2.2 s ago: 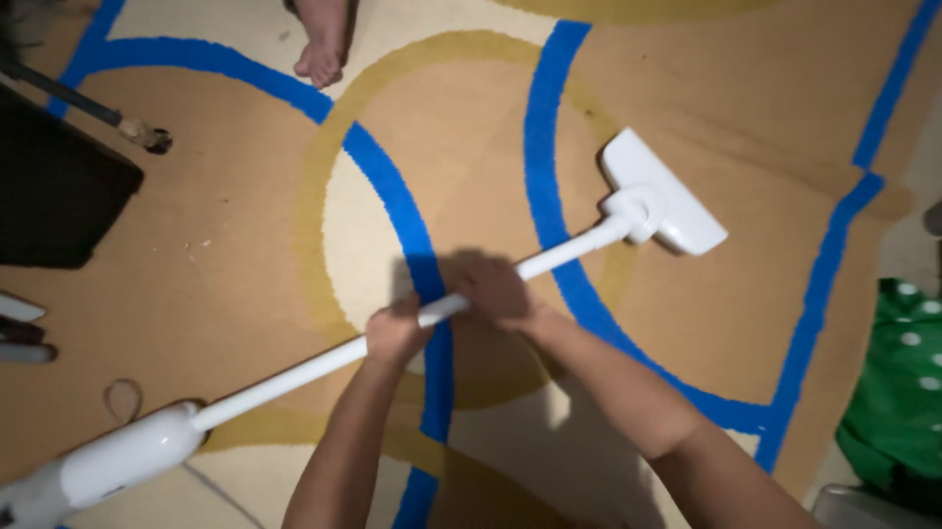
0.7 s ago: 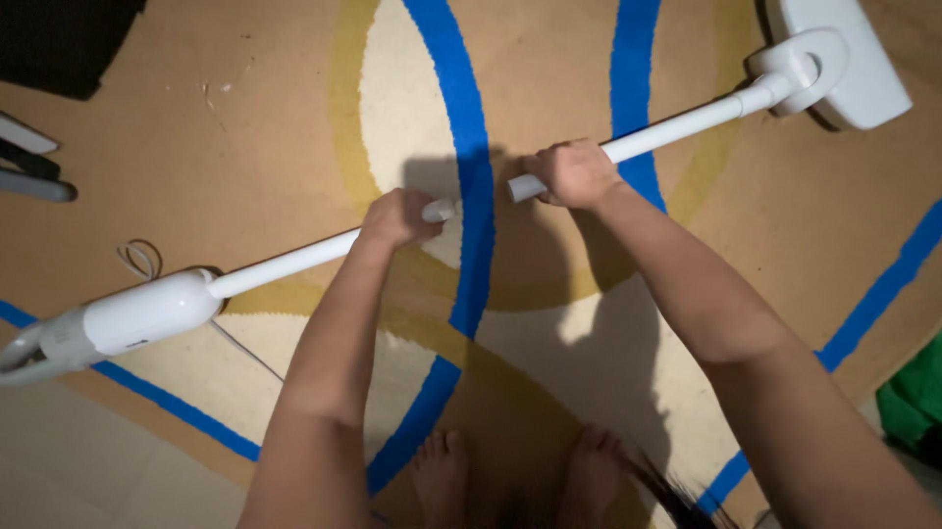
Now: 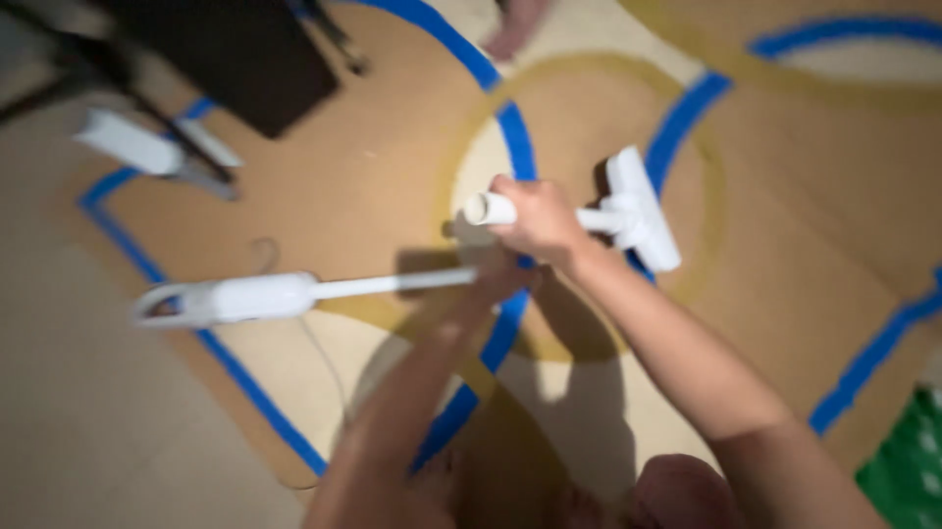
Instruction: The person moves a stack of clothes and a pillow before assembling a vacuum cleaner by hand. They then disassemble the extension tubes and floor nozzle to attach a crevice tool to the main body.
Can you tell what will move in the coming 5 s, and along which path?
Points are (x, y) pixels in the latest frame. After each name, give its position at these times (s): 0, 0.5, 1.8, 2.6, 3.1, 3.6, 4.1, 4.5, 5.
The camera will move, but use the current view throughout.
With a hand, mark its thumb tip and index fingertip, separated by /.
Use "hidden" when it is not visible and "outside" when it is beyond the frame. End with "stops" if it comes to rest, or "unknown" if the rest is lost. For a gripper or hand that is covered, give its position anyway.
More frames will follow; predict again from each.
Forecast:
white vacuum main body: (235, 300) (159, 343) (159, 343) (159, 343) (159, 343) (159, 343) (137, 307) (142, 303) (130, 357)
white extension tube: (405, 282) (323, 315) (323, 315) (323, 315) (323, 315) (323, 315) (327, 309) (359, 311) (346, 356)
white floor nozzle with tube: (626, 215) (110, 368) outside outside outside stops
white crevice tool: (210, 144) (210, 144) (210, 144) (210, 144) (294, 154) (334, 180) (473, 262) (503, 291) (520, 269)
left hand: (542, 264)/(534, 237) (197, 239)/(217, 235) (20, 310)/(30, 316) (56, 288)/(38, 289) (253, 263)/(241, 238) (322, 288)/(315, 257) (384, 306)/(383, 281) (385, 289)/(381, 275) (375, 305)/(374, 288)
right hand: (484, 222)/(490, 205) (222, 300)/(177, 217) outside (111, 230)/(100, 214) (285, 161)/(290, 140) (325, 188)/(328, 170) (456, 280)/(467, 261) (482, 304)/(498, 282) (499, 297)/(509, 266)

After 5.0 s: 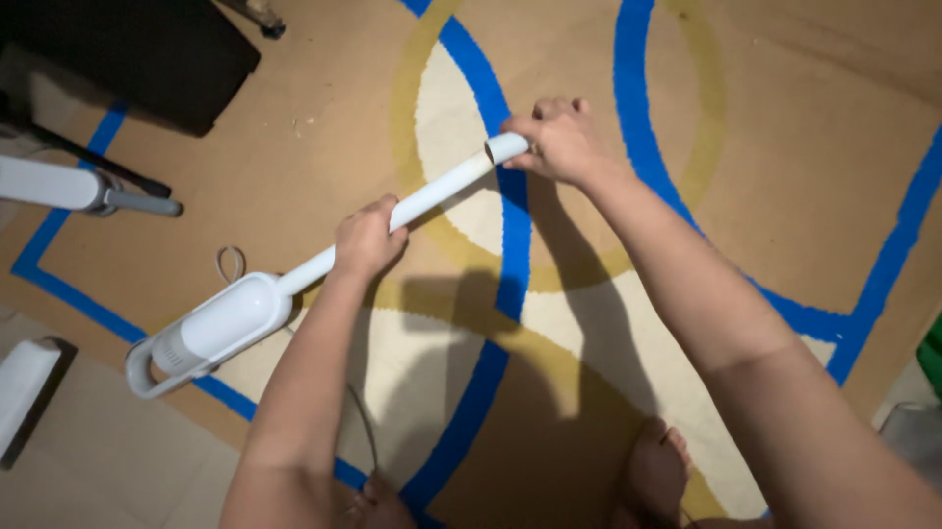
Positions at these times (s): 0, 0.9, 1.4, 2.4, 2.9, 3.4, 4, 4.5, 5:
white vacuum main body: (210, 331) (212, 336) (203, 334) (214, 333) (325, 322) (433, 311) (468, 268) (530, 263) (532, 256)
white extension tube: (387, 222) (388, 220) (381, 225) (363, 203) (397, 41) (324, 102) (241, 172) (269, 238) (248, 253)
white crevice tool: (518, 143) (530, 142) (538, 139) (535, 83) hidden hidden hidden (153, 217) (112, 245)
left hand: (401, 230)/(395, 215) (403, 234)/(399, 212) (405, 235)/(399, 216) (432, 203)/(415, 191) (445, 24)/(428, 32) unknown
right hand: (509, 169)/(506, 136) (525, 165)/(512, 138) (528, 146)/(533, 145) (517, 185)/(511, 140) (435, 300)/(418, 232) (444, 311)/(425, 234) (499, 270)/(500, 204) (574, 265)/(577, 237) (590, 282)/(581, 222)

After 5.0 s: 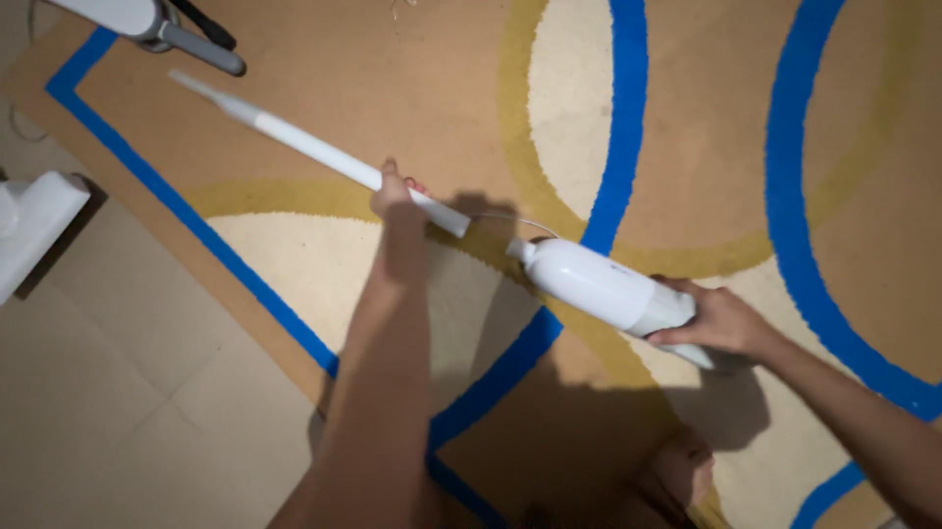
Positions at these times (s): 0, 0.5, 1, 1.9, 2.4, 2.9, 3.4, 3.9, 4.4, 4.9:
white vacuum main body: (612, 294) (629, 266) (633, 252) (623, 261) (664, 281) stops
white extension tube: (361, 172) (392, 193) (405, 224) (482, 219) (535, 294) (557, 264) (453, 141) (174, 196) (80, 199) (19, 187)
white crevice tool: (215, 96) (266, 111) (290, 130) (343, 108) (406, 131) (374, 136) (472, 263) (271, 267) (161, 235) (110, 218)
left hand: (392, 156)/(406, 177) (417, 185)/(436, 208) (434, 219)/(433, 246) (398, 135)/(399, 140) (418, 84)/(421, 109) (362, 99)/(372, 119) (501, 254)/(503, 259) (280, 237)/(285, 248) (187, 227)/(184, 246) (130, 211)/(100, 222)
right hand: (650, 342)/(661, 279) (668, 303)/(667, 251) (679, 275)/(673, 235) (596, 265)/(595, 214) (505, 294)/(507, 291) (535, 280)/(533, 259) (450, 158)/(445, 145) (400, 225)/(399, 205) (303, 275)/(272, 234) (312, 278)/(278, 221)

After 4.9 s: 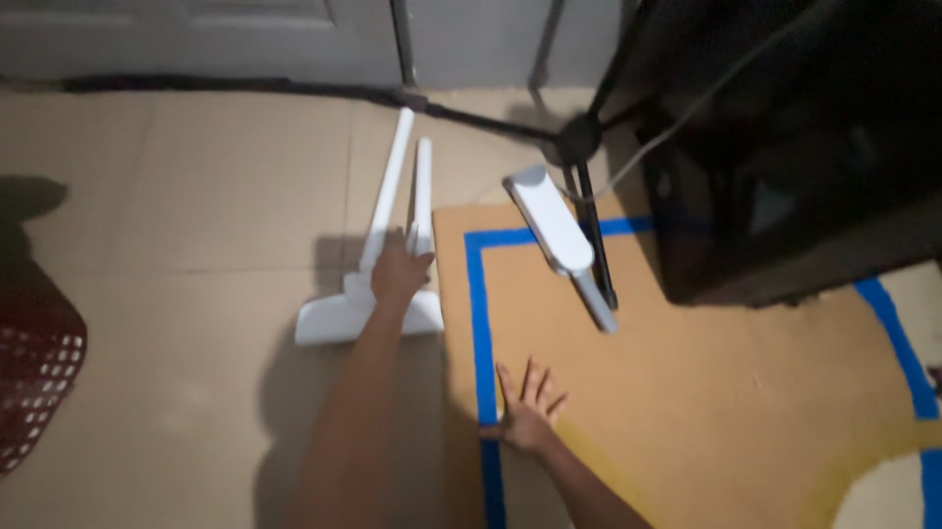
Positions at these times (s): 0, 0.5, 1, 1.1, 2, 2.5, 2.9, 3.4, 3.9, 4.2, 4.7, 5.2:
white extension tube: (422, 203) (436, 173) (732, 298) stops
white crevice tool: (412, 242) (414, 240) (448, 342) (462, 357) (752, 464) (721, 481) (733, 484) (804, 484) (770, 449) (803, 436) (787, 417) (786, 417)
left hand: (431, 255)/(401, 234) (431, 242)/(415, 237) (465, 326)/(464, 334) (482, 341)/(481, 347) (777, 465)/(769, 461) (745, 481)/(743, 467) (754, 492)/(753, 467) (828, 489)/(823, 481) (806, 445)/(792, 458) (829, 452)/(807, 448) (815, 440)/(791, 438) (823, 397)/(803, 416)
right hand: (476, 437)/(500, 363) (480, 420)/(504, 348) (518, 365)/(532, 338) (548, 370)/(551, 346) outside outside outside outside outside outside outside outside

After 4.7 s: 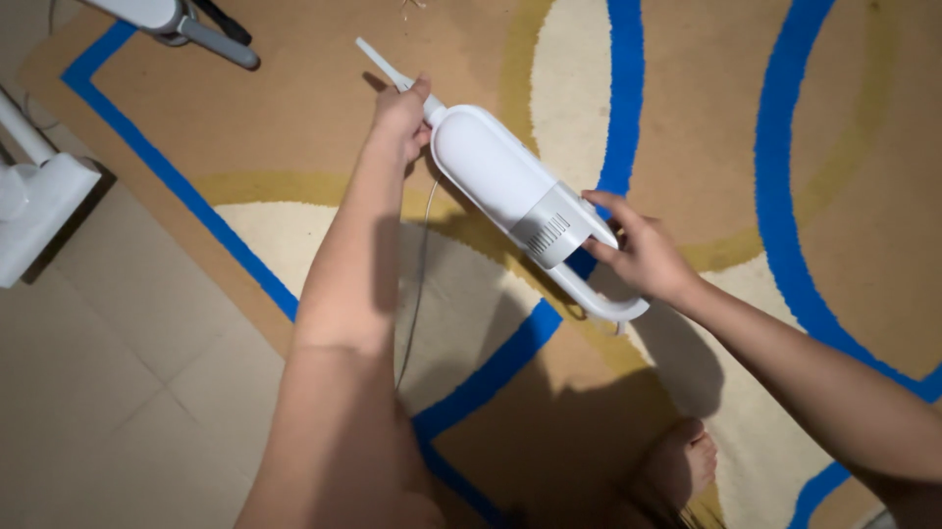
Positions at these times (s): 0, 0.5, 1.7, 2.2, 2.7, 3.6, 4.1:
white vacuum main body: (515, 191) (511, 202) (519, 209) (518, 194) (524, 200) (521, 190) (501, 144)
white crevice tool: (400, 79) (384, 85) (394, 115) (395, 91) (401, 104) (432, 95) (437, 47)
left hand: (423, 73)/(426, 86) (379, 43)/(389, 70) (391, 80)/(399, 100) (397, 66)/(403, 74) (402, 75)/(421, 99) (456, 119)/(434, 137) (486, 145)/(501, 150)
right hand: (584, 244)/(587, 195) (599, 256)/(597, 189) (604, 271)/(600, 210) (601, 271)/(600, 205) (613, 271)/(611, 194) (581, 268)/(583, 169) (543, 231)/(559, 194)

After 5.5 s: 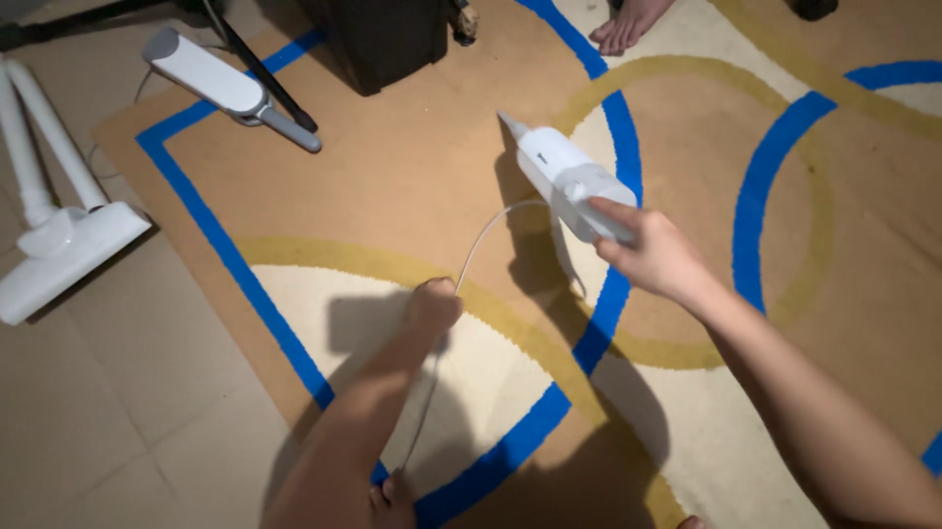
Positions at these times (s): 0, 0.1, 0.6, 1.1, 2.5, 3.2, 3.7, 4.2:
white vacuum main body: (574, 184) (566, 169) (565, 194) (522, 243) (440, 337) (432, 259) (392, 267) (399, 225)
white crevice tool: (512, 126) (503, 114) (493, 130) (439, 187) (343, 293) (338, 211) (301, 210) (315, 160)
grey power cord: (459, 287) (458, 278) (388, 277) (347, 290) (417, 372) stops
left hand: (453, 295)/(451, 294) (453, 296)/(450, 294) (383, 297)/(377, 296) (347, 307)/(341, 306) (350, 361)/(357, 325) (356, 306)/(354, 295) (298, 298)/(281, 258) (305, 243)/(276, 211)
right hand: (605, 244)/(592, 202) (597, 232)/(585, 189) (607, 259)/(587, 220) (593, 299)/(565, 262) (487, 373)/(460, 319) (482, 297)/(466, 249) (451, 313)/(449, 270) (458, 282)/(455, 240)

